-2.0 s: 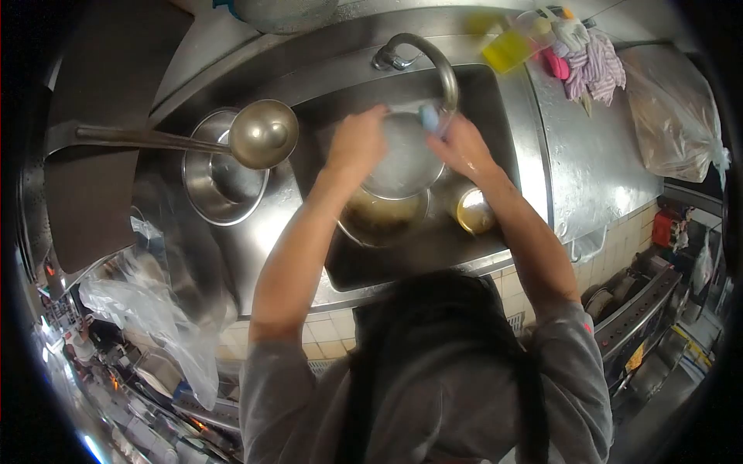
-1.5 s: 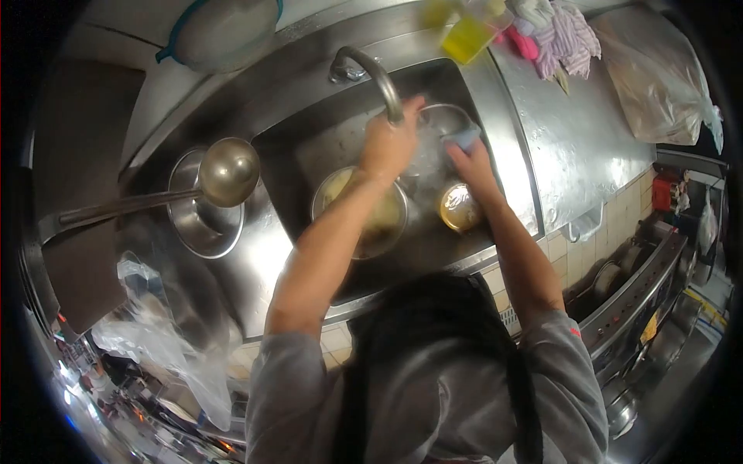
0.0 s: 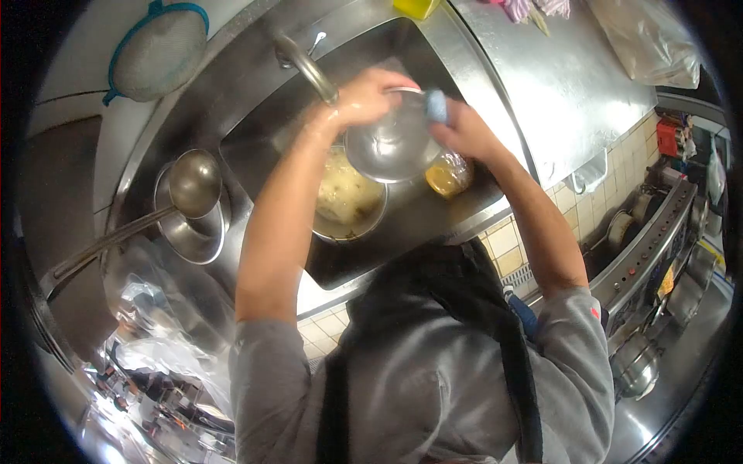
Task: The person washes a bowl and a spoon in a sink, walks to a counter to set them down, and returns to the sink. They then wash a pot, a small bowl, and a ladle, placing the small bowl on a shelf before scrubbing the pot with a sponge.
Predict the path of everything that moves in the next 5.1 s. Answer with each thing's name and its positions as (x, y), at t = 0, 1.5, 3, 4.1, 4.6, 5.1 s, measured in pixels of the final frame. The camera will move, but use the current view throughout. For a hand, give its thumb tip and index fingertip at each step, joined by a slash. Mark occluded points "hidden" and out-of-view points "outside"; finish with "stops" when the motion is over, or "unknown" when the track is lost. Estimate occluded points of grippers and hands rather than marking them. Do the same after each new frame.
small steel mixing bowl: (392, 137) (384, 126) (290, 165) (314, 243) (331, 274) (353, 301)
blue sponge: (437, 107) (408, 97) (356, 67) hidden (330, 41) (330, 41)
left hand: (403, 101)/(415, 90) (378, 72)/(385, 61) (291, 183)/(290, 167) (305, 256)/(309, 244) (342, 296)/(337, 285) (359, 335)/(354, 319)
right hand: (432, 125)/(432, 112) (383, 104)/(375, 96) (362, 79)/(351, 52) (329, 68)/(297, 47) (389, 178)/(373, 163) (385, 283)/(360, 264)

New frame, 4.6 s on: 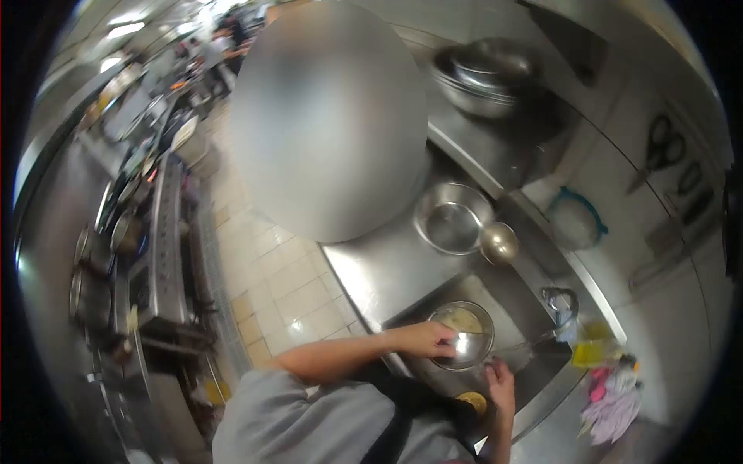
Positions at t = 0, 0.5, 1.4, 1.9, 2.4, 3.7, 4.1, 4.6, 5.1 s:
small steel mixing bowl: (466, 346) (447, 362) (423, 278) (438, 262) (398, 273) (379, 45) (381, 42) stops
shiny steel mixing bowl: (495, 63) (495, 63) (486, 52) (489, 47) (419, 150) (384, 36) (385, 31) (385, 31) hidden
shallow steel bowl: hidden hidden hidden (491, 65) (491, 65) (491, 65) (483, 60) (432, 10) (405, 42)
stack of small steel dishes: hidden hidden hidden (468, 73) (468, 73) (468, 73) (468, 73) (468, 73) (483, 73)
left hand: (452, 354)/(449, 348) (440, 370)/(452, 365) (478, 84)/(494, 77) (468, 49)/(476, 43) (362, 178)/(385, 181) (367, 64)/(365, 60) (447, 59)/(467, 41) (423, 24)/(429, 16) (470, 56)/(461, 53)
right hand: (489, 369)/(492, 358) (454, 380)/(463, 362) (415, 310)/(418, 320) (410, 298)/(422, 301) (400, 293)/(405, 278) (400, 171)/(401, 147) (430, 255)/(432, 250) (437, 288)/(437, 283) (435, 284)/(437, 280)

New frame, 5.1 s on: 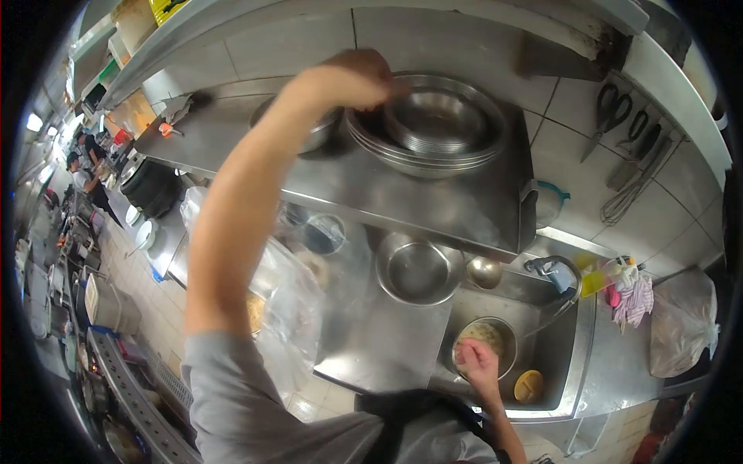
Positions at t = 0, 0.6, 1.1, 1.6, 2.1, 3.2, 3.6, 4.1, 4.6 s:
stack of small steel dishes: (437, 119) (398, 45) (281, 107) (332, 89) (344, 85) hidden hidden hidden hidden
left hand: (403, 98)/(379, 95) (366, 33)/(365, 25) (255, 107)/(264, 97) (285, 74)/(279, 76) (348, 119)/(322, 97) (414, 129)/(407, 92) (468, 172)/(473, 137) (480, 363)/(482, 351) (457, 354)/(452, 341)
right hand: (465, 348)/(461, 342) (485, 354)/(482, 350) (480, 351)/(476, 347) (478, 354)/(475, 349) (480, 361)/(477, 357) (490, 377)/(487, 374) (502, 392)/(503, 389) (526, 393)/(525, 388) (551, 398)/(553, 391)

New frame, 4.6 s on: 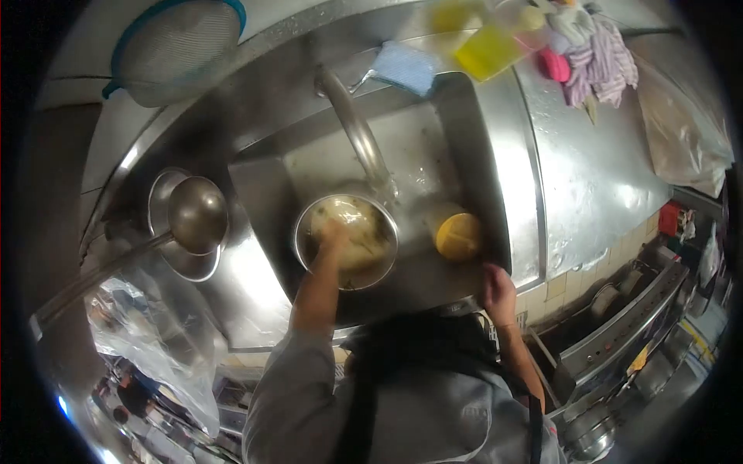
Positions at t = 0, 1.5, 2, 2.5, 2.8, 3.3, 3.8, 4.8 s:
white bowl: hidden (388, 219) (411, 190) (372, 194) (393, 197) (410, 210) (386, 175) (425, 180)
left hand: (346, 229)/(334, 214) (354, 215)/(371, 189) (403, 162)/(409, 150) (350, 164)/(350, 156) (393, 161)/(388, 153) (404, 176)/(417, 148) (348, 153)/(348, 134) (388, 132)/(400, 130)
right hand: (489, 277)/(488, 265) (479, 273)/(479, 265) (436, 213)/(459, 175) (400, 189)/(401, 171) (419, 205)/(419, 197) (455, 189)/(460, 167) (375, 204)/(380, 195) (443, 197)/(435, 172)

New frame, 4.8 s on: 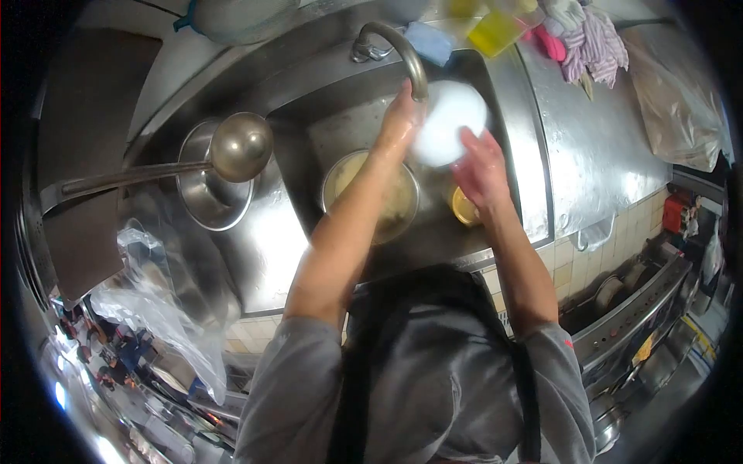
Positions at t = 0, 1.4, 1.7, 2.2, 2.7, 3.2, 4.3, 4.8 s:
white bowl: (447, 123) (365, 122) (377, 149) (365, 134) (399, 104) (363, 132) (374, 114) (397, 117)
left hand: (417, 84)/(424, 89) (345, 123)/(350, 112) (351, 156)/(358, 144) (336, 139)/(345, 128) (382, 114)/(388, 106) (328, 141)/(337, 128) (354, 113)/(358, 104) (384, 100)/(388, 98)
right hand: (464, 130)/(456, 115) (378, 137)/(391, 100) (386, 107)/(389, 90) (395, 124)/(392, 113) (393, 129)/(398, 117) (404, 138)/(409, 112) (404, 155)/(408, 120) (413, 144)/(420, 112)

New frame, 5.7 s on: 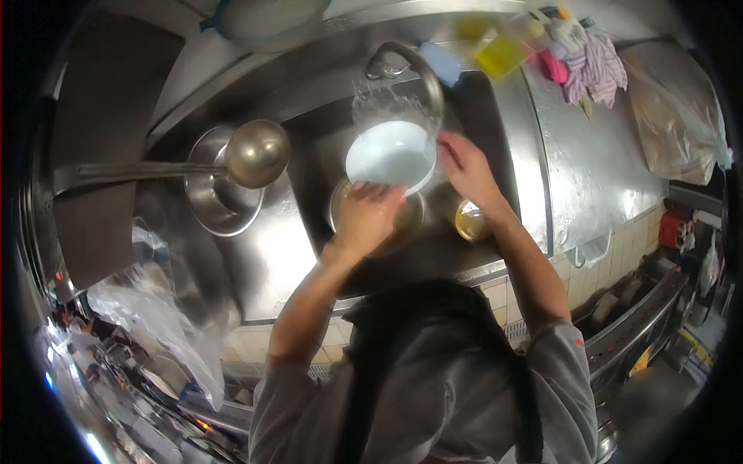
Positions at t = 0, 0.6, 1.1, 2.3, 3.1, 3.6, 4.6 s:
white bowl: (391, 159) (355, 212) (354, 232) (375, 406) (298, 421) (249, 415) (184, 399)
left hand: (403, 198)/(405, 187) (320, 228)/(329, 220) (309, 244)/(330, 231) (373, 409)/(374, 408) (299, 424)/(303, 422) (324, 410)/(331, 412) (185, 401)/(187, 402)
right hand: (442, 147)/(439, 135) (411, 102)/(402, 67) (412, 102)/(404, 68) (319, 351)/(311, 343) (227, 384)/(226, 380) (198, 385)/(199, 379) (165, 352)/(166, 349)

